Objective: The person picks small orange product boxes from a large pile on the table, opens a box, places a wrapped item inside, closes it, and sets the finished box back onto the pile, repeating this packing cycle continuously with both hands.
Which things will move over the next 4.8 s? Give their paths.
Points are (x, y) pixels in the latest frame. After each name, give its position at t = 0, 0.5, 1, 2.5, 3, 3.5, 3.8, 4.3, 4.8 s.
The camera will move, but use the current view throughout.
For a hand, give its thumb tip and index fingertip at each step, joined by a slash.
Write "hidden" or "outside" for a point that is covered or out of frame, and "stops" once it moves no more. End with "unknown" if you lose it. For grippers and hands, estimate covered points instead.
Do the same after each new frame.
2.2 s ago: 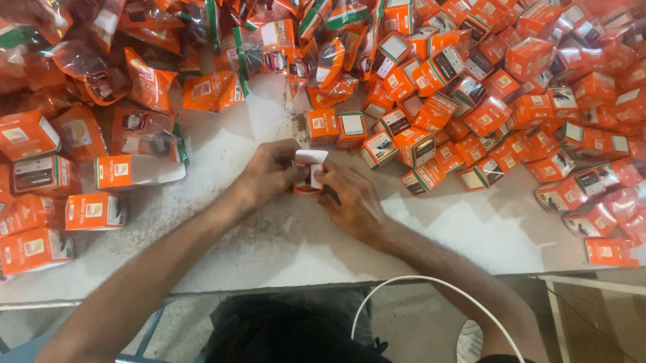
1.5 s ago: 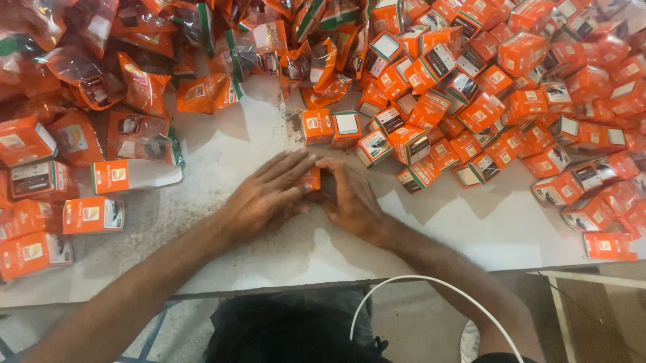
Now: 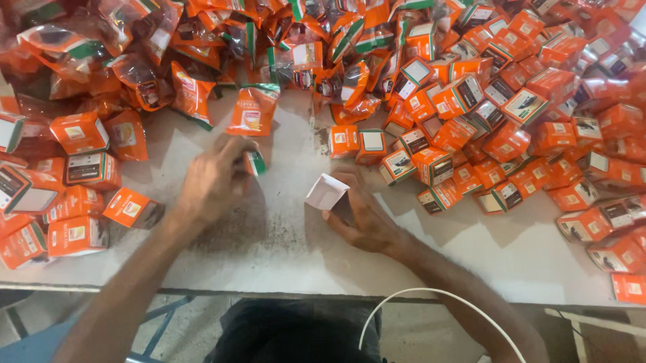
small orange product box: (329, 194) (321, 187) (316, 186) (316, 196) (415, 116) (383, 116) stops
orange and clear plastic packet: (248, 161) (323, 203) (311, 189) hidden hidden hidden hidden hidden hidden
orange packet with green edge: (253, 110) (253, 110) (253, 110) (253, 110) (253, 110) (253, 110) (253, 110) (253, 110) (281, 134)
small orange product box: hidden hidden hidden hidden outside outside outside (317, 182) (320, 189)
small orange product box: (132, 210) (132, 210) (132, 210) (132, 210) (132, 210) (173, 223) (165, 192) stops
small orange product box: (80, 132) (80, 132) (80, 132) (80, 132) (79, 126) (205, 140) (174, 153) stops
orange box with black label: (93, 169) (93, 169) (93, 169) (93, 169) (107, 167) (120, 164) (126, 170) stops
left hand: (244, 176)/(252, 145) (319, 213)/(326, 190) (314, 186)/(305, 172) (313, 230)/(308, 210) (140, 136)/(89, 111) (217, 157)/(201, 118) (37, 89)/outside (313, 204)/(310, 164) (288, 148)/(286, 118)
right hand: (325, 214)/(330, 177) (329, 215)/(324, 176) (321, 217)/(331, 176) (327, 216)/(326, 180) (356, 173)/(399, 136) (323, 206)/(329, 168) (320, 206)/(322, 168) (317, 220)/(325, 169) (322, 208)/(325, 174)

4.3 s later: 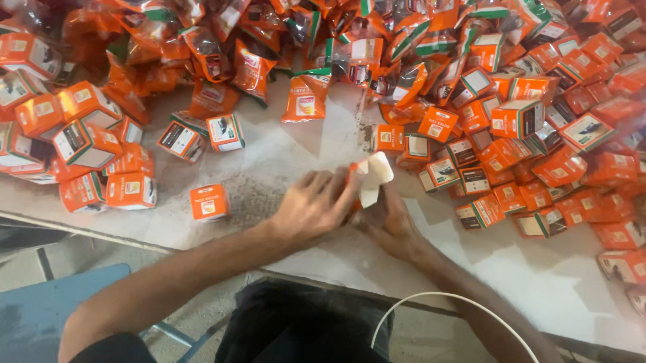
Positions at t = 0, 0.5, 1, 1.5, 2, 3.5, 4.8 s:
orange packet with green edge: (306, 97) (328, 129) (359, 195) (364, 188) (358, 185) hidden hidden
small orange product box: (367, 182) (364, 189) (372, 197) (367, 183) (361, 184) (369, 196) (488, 207)
small orange product box: (439, 174) (439, 174) (439, 174) (439, 174) (439, 174) (439, 174) (471, 224)
small orange product box: (479, 213) (479, 213) (479, 213) (479, 213) (479, 213) (479, 213) (505, 235)
left hand: (352, 203)/(359, 162) (330, 144)/(332, 114) (341, 200)/(347, 186) (360, 195)/(363, 183) (359, 184)/(354, 177) (347, 206)/(352, 198) (460, 237)/(471, 170)
right hand: (352, 220)/(368, 170) (358, 208)/(366, 175) (366, 211)/(366, 178) (365, 214)/(369, 183) (358, 210)/(377, 171) (360, 213)/(377, 191) (470, 250)/(540, 201)

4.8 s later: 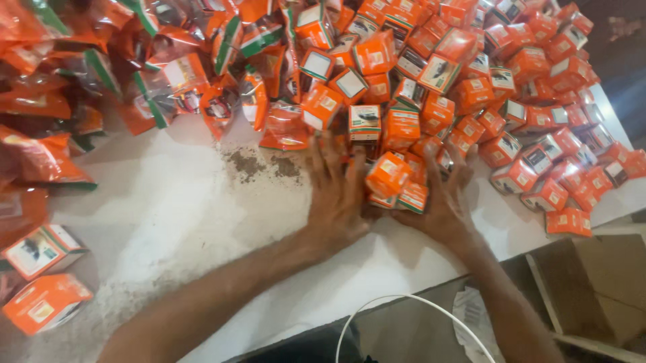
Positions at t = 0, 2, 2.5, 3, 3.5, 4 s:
small orange product box: (389, 174) (419, 169) stops
small orange product box: hidden (171, 20) (123, 179) stops
small orange product box: hidden hidden hidden outside (254, 208) (255, 220)
small orange product box: (412, 197) (435, 187) stops
left hand: (378, 213)/(357, 149) (209, 97)/(177, 46) unknown
right hand: (393, 216)/(428, 149) (263, 227)/(256, 189) (274, 231)/(252, 201) (266, 230)/(251, 194) (261, 233)/(266, 165) (265, 241)/(259, 198)

